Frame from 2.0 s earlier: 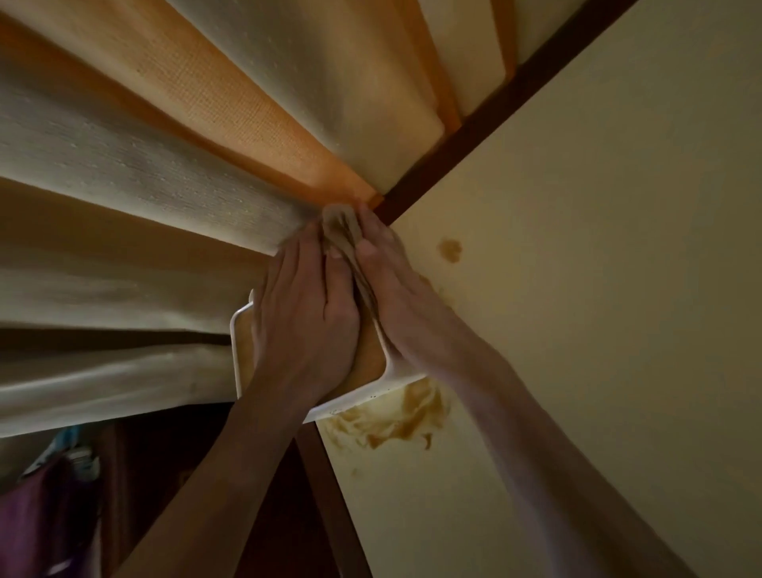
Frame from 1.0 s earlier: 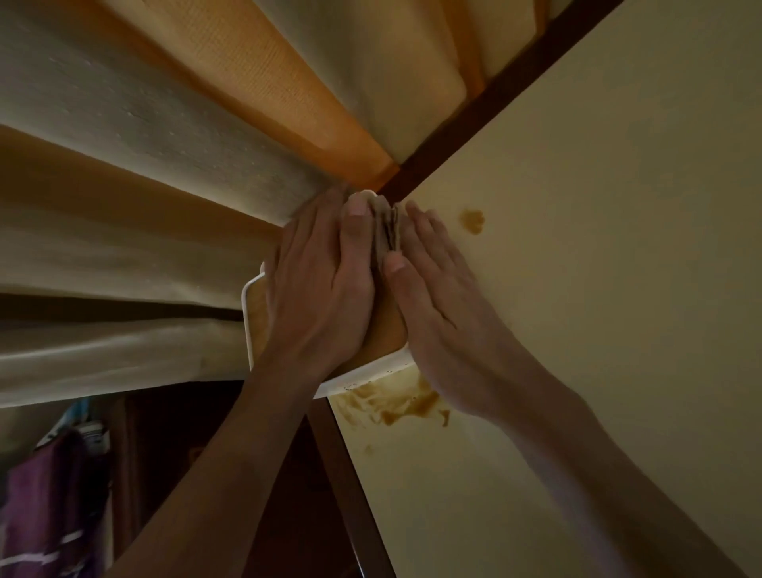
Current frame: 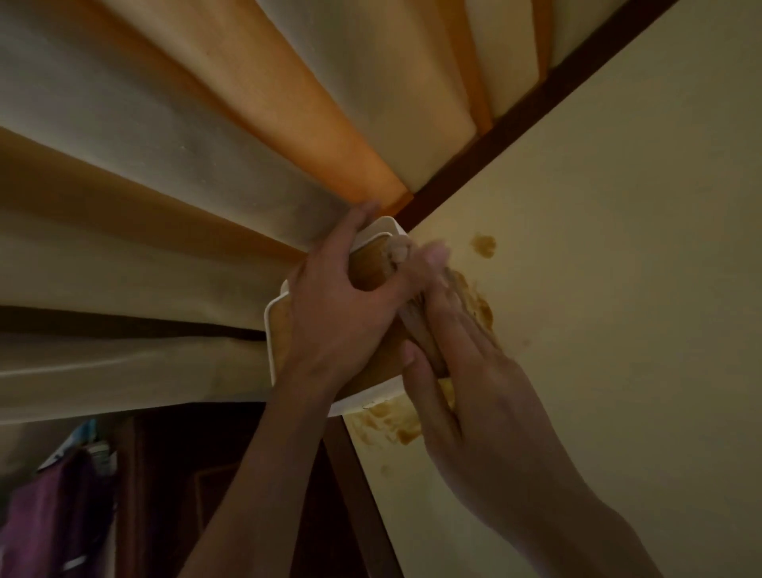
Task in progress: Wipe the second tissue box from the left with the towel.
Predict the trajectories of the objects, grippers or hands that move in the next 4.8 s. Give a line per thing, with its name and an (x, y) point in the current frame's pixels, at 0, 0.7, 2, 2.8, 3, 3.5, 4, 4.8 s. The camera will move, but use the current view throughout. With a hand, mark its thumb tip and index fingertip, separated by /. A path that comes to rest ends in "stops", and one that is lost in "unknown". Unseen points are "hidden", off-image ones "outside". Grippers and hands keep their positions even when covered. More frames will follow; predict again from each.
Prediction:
white tissue box with wooden lid: (355, 319) (351, 320) (357, 315) (357, 318) (357, 320) (358, 313) (362, 324) (368, 342)
brown folded towel: (417, 307) (419, 294) (398, 258) (392, 258) (397, 268) (399, 265) (401, 256) (459, 344)
left hand: (436, 249)/(383, 193) (407, 242)/(371, 194) (366, 218)/(381, 210) (373, 230)/(379, 213) (371, 249)/(367, 233) (368, 233)/(374, 219) (333, 231)/(304, 195) (337, 286)/(314, 235)
right hand: (407, 342)/(419, 261) (438, 347)/(410, 303) (404, 224)/(390, 182) (405, 229)/(388, 194) (410, 237)/(395, 200) (410, 228)/(392, 194) (378, 210)/(361, 191) (476, 295)/(456, 252)

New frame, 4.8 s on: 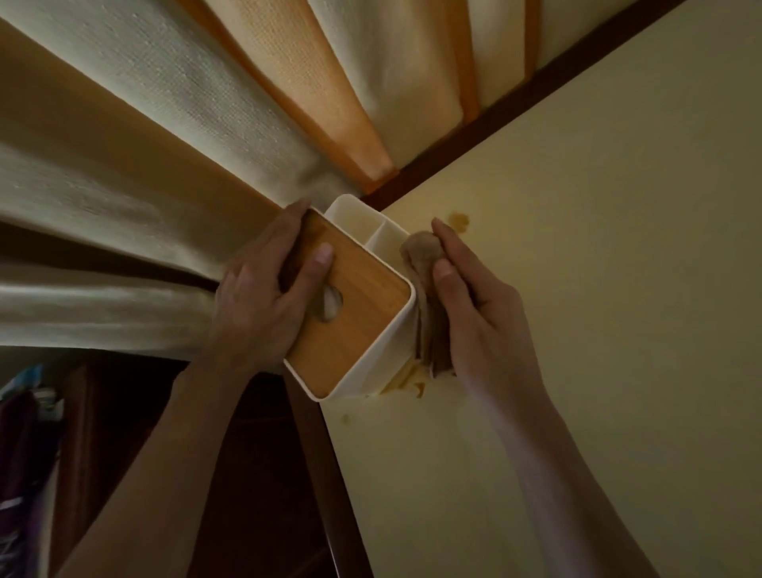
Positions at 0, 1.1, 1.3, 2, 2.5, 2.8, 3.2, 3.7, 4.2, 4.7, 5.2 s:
white tissue box with wooden lid: (345, 298) (354, 269) (353, 270) (356, 263) (361, 264) (363, 262) (366, 267) (365, 262) (368, 267) (372, 268) (419, 256)
brown folded towel: (429, 304) (418, 298) (409, 261) (419, 298) (409, 253) (423, 294) (407, 230) (421, 289) (412, 222) (424, 236) (495, 295)
left hand: (323, 239)/(304, 191) (378, 185)/(352, 176) (374, 194)/(348, 185) (396, 194)/(363, 168) (394, 189)/(358, 162) (398, 188)/(369, 167) (397, 185)/(376, 178) (398, 186)/(375, 176) (399, 184)/(377, 175) (363, 212)/(308, 195) (443, 132)/(443, 154)
right hand: (449, 260)/(435, 222) (438, 273)/(435, 228) (419, 214)/(410, 184) (438, 262)/(436, 218) (423, 210)/(424, 174) (429, 293)/(450, 229) (421, 184)/(424, 156) (438, 260)/(444, 209) (422, 161)/(419, 140) (421, 192)/(402, 177) (557, 257)/(555, 210)

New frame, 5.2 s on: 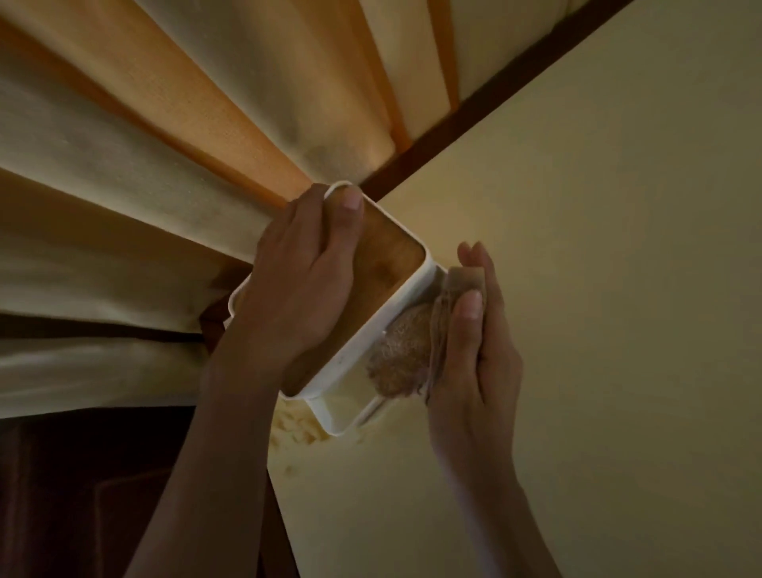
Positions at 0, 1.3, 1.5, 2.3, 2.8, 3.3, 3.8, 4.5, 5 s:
white tissue box with wooden lid: (343, 304) (358, 262) (360, 260) (359, 261) (361, 262) (362, 260) (358, 262) (371, 280) (391, 263)
brown folded towel: (419, 340) (446, 325) (448, 349) (442, 357) (452, 307) (458, 273) (450, 227) (465, 281) (474, 326)
left hand: (349, 183)/(363, 196) (404, 186)/(381, 152) (405, 176)/(379, 144) (406, 175)/(377, 138) (410, 175)/(382, 142) (409, 173)/(384, 144) (387, 163)/(376, 131) (330, 166)/(289, 144) (387, 136)/(397, 135)
right hand: (473, 302)/(474, 250) (458, 229)/(443, 200) (465, 266)/(451, 226) (463, 260)/(449, 225) (455, 208)/(442, 181) (448, 159)/(407, 155) (415, 137)/(398, 170) (459, 183)/(453, 224) (499, 245)/(498, 257)

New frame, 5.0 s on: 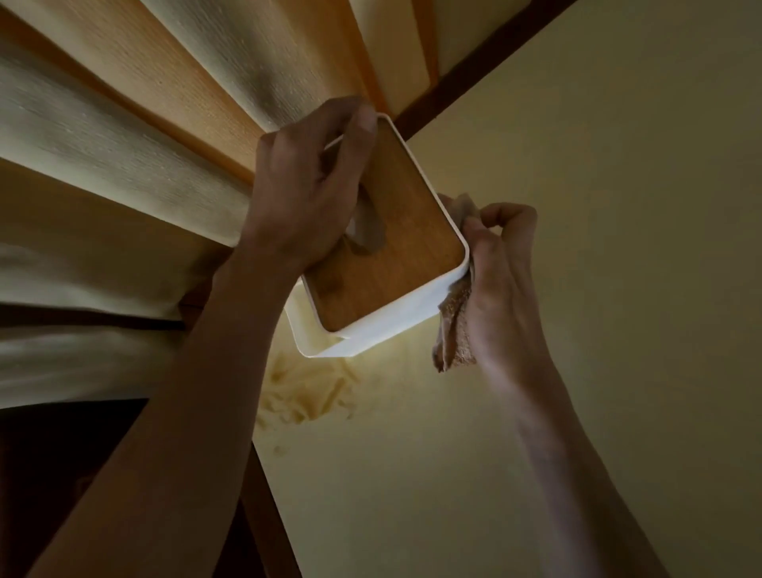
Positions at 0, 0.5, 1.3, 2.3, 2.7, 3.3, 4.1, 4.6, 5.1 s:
white tissue box with wooden lid: (371, 238) (355, 244) (353, 244) (348, 243) (348, 244) (343, 246) (332, 239) (303, 259) (257, 265)
brown folded towel: (455, 298) (446, 325) (406, 181) (418, 217) (421, 222) (427, 309) (402, 206) (412, 245) (435, 378)
left hand: (364, 106)/(374, 108) (373, 148)/(373, 103) (378, 159)/(361, 98) (376, 155)/(356, 94) (380, 160)/(361, 101) (375, 160)/(352, 99) (385, 171)/(403, 144) (355, 215)/(383, 186) (350, 380)/(358, 350)
right hand: (477, 216)/(477, 228) (465, 250)/(441, 256) (430, 125)/(393, 109) (437, 183)/(408, 155) (447, 178)/(403, 157) (442, 274)/(431, 212) (392, 183)/(400, 180) (421, 260)/(407, 267) (461, 277)/(444, 274)

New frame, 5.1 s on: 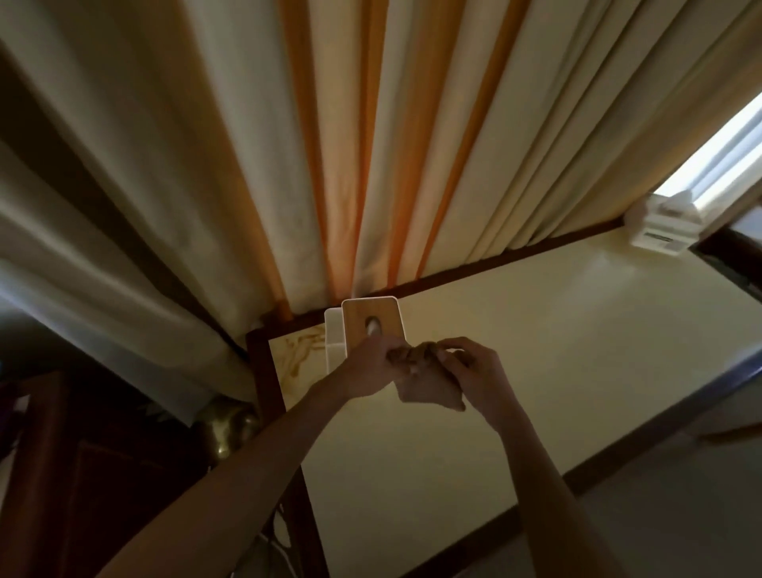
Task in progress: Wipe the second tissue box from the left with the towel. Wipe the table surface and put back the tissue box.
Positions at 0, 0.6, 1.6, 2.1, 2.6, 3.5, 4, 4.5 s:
white tissue box with wooden lid: (367, 334) (367, 334) (375, 344) (370, 339) (420, 346) (422, 302) (433, 294) (435, 292)
brown folded towel: (429, 377) (442, 409) (436, 439) stops
left hand: (415, 368)/(414, 364) (402, 396)/(408, 391) (398, 389)/(391, 383) (387, 365)/(354, 344) (412, 376)/(366, 330) (408, 279)/(398, 288) (423, 267)/(409, 277) (382, 363)/(376, 356)
right hand: (442, 353)/(438, 352) (459, 394)/(460, 395) (424, 365)/(428, 356) (393, 322)/(390, 294) (439, 349)/(457, 334) (441, 298)/(450, 313) (452, 276)/(464, 304) (450, 385)/(451, 389)

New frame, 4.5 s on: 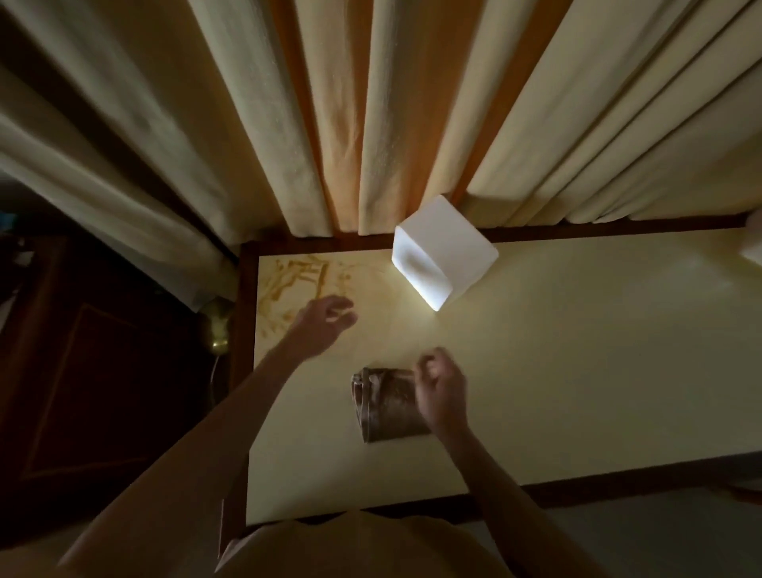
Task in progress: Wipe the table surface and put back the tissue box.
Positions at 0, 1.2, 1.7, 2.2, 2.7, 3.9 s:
brown folded towel: (391, 404) (392, 395) (390, 351) (358, 254) (343, 347) (310, 346)
left hand: (355, 315)/(354, 306) (348, 382)/(325, 348) (287, 364)/(261, 342) (284, 363)/(260, 342) (286, 362)/(260, 340) (267, 369)/(250, 350)
right hand: (421, 360)/(421, 363) (380, 392)/(378, 368) (369, 357)/(383, 326) (337, 258)/(350, 233) (324, 356)/(332, 323) (289, 356)/(294, 323)

